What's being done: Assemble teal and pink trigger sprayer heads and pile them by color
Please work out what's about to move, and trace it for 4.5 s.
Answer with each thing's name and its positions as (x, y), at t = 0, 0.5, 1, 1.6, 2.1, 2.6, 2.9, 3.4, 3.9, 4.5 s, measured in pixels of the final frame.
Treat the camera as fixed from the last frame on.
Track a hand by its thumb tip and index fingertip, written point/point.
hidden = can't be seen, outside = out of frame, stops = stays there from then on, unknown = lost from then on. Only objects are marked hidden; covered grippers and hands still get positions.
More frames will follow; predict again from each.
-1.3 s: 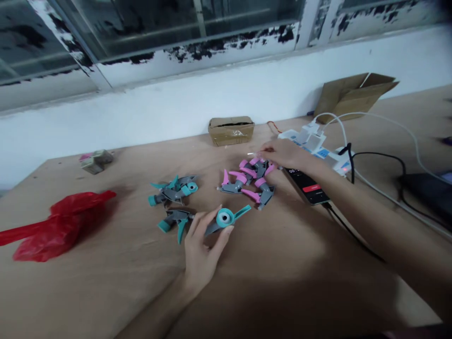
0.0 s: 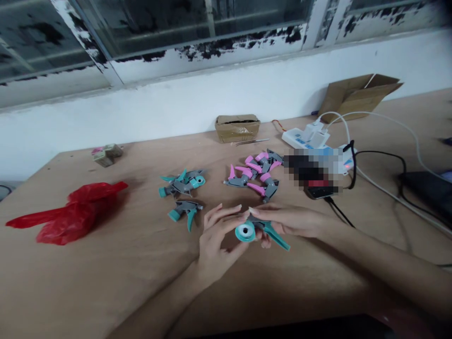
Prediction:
teal and grey trigger sprayer head: (257, 230) (255, 211) (254, 218) (254, 216) (253, 215) (255, 217) (255, 217) (256, 218) (257, 218) (258, 225)
left hand: (248, 235)/(248, 222) (241, 220)/(243, 206) (242, 222)/(245, 213) (243, 224)/(245, 213) (243, 220)/(245, 212) (245, 221)/(246, 212) (247, 223)/(244, 215) (246, 223)/(245, 216) (247, 224)/(245, 216) (248, 227)/(248, 218)
right hand: (250, 210)/(244, 226) (255, 201)/(253, 205) (255, 211)/(255, 213) (256, 210)/(255, 213) (255, 212)/(256, 212) (258, 212)/(257, 214) (260, 207)/(259, 207) (284, 200)/(293, 177) (269, 216)/(271, 194) (252, 230)/(244, 213)

